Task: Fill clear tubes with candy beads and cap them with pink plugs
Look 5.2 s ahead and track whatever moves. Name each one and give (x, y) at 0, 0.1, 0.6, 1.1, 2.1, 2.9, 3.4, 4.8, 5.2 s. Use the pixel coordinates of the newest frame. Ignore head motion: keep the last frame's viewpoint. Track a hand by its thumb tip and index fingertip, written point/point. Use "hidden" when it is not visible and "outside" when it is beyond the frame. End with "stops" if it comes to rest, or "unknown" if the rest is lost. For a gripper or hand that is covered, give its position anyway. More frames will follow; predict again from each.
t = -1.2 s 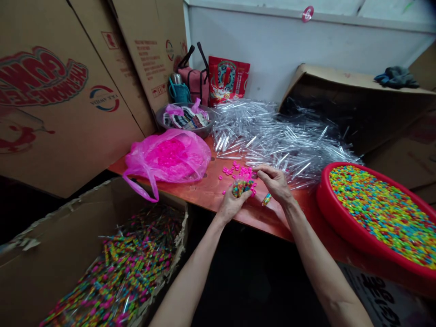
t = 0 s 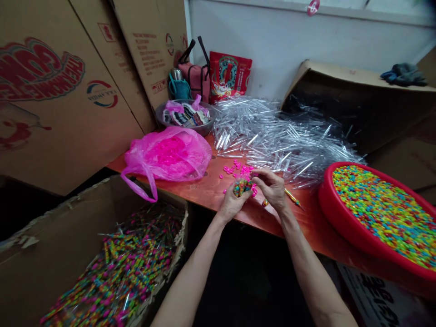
right hand: (253, 179)/(252, 173) (253, 180)/(251, 175) (277, 177)/(271, 174) (255, 177)/(257, 177) (250, 176)/(247, 171) (248, 175)/(246, 171) (265, 175)/(263, 177) (251, 169)/(248, 173) (248, 178)/(248, 173)

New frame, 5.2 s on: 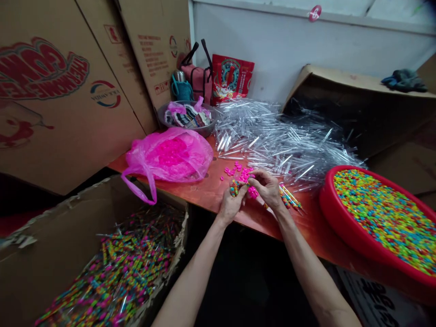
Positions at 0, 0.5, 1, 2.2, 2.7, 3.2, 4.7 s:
right hand: (249, 180)/(249, 176) (249, 182)/(248, 181) (249, 182)/(249, 178) (248, 182)/(247, 177) (248, 182)/(250, 177) (264, 175)/(262, 173) (249, 171)/(248, 172)

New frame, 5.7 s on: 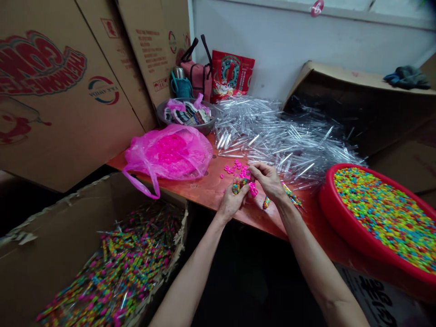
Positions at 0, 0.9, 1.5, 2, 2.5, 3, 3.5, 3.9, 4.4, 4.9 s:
left hand: (250, 184)/(249, 181) (250, 184)/(248, 178) (246, 182)/(244, 182) (248, 183)/(246, 180) (248, 184)/(249, 182) (248, 185)/(248, 188) (249, 185)/(247, 192) (248, 184)/(249, 182) (242, 180)/(244, 182) (245, 182)/(247, 181)
right hand: (250, 168)/(249, 174) (262, 171)/(261, 170) (256, 172)/(257, 177) (247, 168)/(246, 174) (247, 176)/(245, 172) (247, 178)/(245, 176) (247, 180)/(247, 175) (261, 174)/(259, 171) (254, 171)/(255, 175) (244, 169)/(243, 170)

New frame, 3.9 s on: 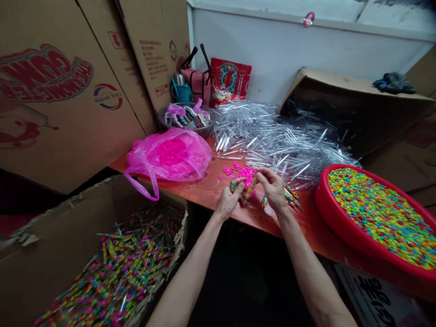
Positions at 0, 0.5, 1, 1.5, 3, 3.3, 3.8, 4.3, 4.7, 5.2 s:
bunch of capped candy tubes: (290, 195) (290, 195) (290, 195) (290, 195) (277, 187) (279, 194) (277, 194) (280, 194) (242, 188) (107, 247)
left hand: (245, 184)/(247, 182) (240, 181)/(241, 183) (243, 182)/(245, 182) (243, 183)/(239, 171) (277, 188)/(271, 181) (273, 187)/(268, 179) (272, 187)/(266, 180) (273, 188)/(268, 180) (237, 184)/(234, 174) (111, 213)/(108, 210)
right hand: (258, 175)/(256, 171) (252, 172)/(253, 176) (241, 170)/(240, 171) (242, 175)/(240, 174) (274, 185)/(273, 183) (273, 187)/(270, 186) (274, 191)/(270, 187) (273, 191)/(273, 185) (239, 186)/(240, 175) (124, 234)/(119, 224)

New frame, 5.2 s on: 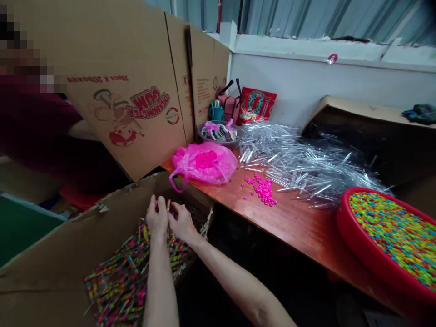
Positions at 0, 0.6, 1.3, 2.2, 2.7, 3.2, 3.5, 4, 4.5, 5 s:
bundle of empty clear tubes: hidden hidden (281, 172) (291, 175) (288, 178) (291, 174) (287, 175) (280, 202) (280, 202) (291, 205)
left hand: (163, 196)/(158, 195) (269, 192)/(267, 186) (290, 175)/(277, 165) (294, 165)/(293, 168) (298, 177)/(289, 174) (305, 169)/(301, 172) (298, 171)/(295, 174) (289, 171)/(287, 166) (277, 178)/(276, 178) (286, 202)/(290, 204)
right hand: (168, 214)/(165, 206) (282, 179)/(279, 170) (285, 171)/(287, 171) (304, 173)/(304, 173) (300, 175)/(301, 176) (294, 180)/(291, 174) (298, 174)/(293, 175) (316, 167)/(318, 163) (292, 203)/(290, 203) (298, 209)/(295, 207)

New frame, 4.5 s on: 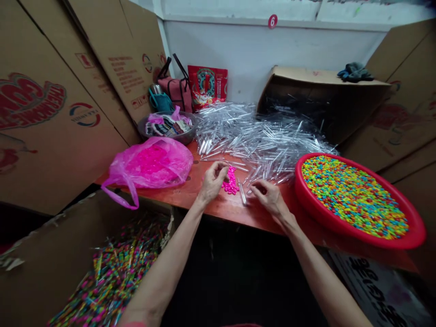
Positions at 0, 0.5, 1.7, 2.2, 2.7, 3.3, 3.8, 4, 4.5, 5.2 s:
bundle of empty clear tubes: (243, 193) (253, 190) (254, 176) (254, 176) (260, 173) (260, 173) (247, 181) (245, 192) (241, 192) (218, 192)
left hand: (228, 168)/(230, 168) (248, 188)/(252, 188) (215, 161)/(217, 156) (216, 159)/(217, 154) (218, 151)/(215, 150) (256, 168)/(253, 165) (254, 180)/(251, 179) (257, 193)/(253, 187) (255, 196)/(253, 187) (234, 192)/(226, 184)
right hand: (250, 189)/(250, 189) (258, 193)/(256, 192) (239, 155)/(237, 156) (255, 157)/(252, 158) (265, 170)/(267, 166) (268, 171)/(269, 170) (261, 186)/(255, 185) (259, 182)/(258, 173) (258, 192)/(256, 192) (251, 167)/(245, 166)

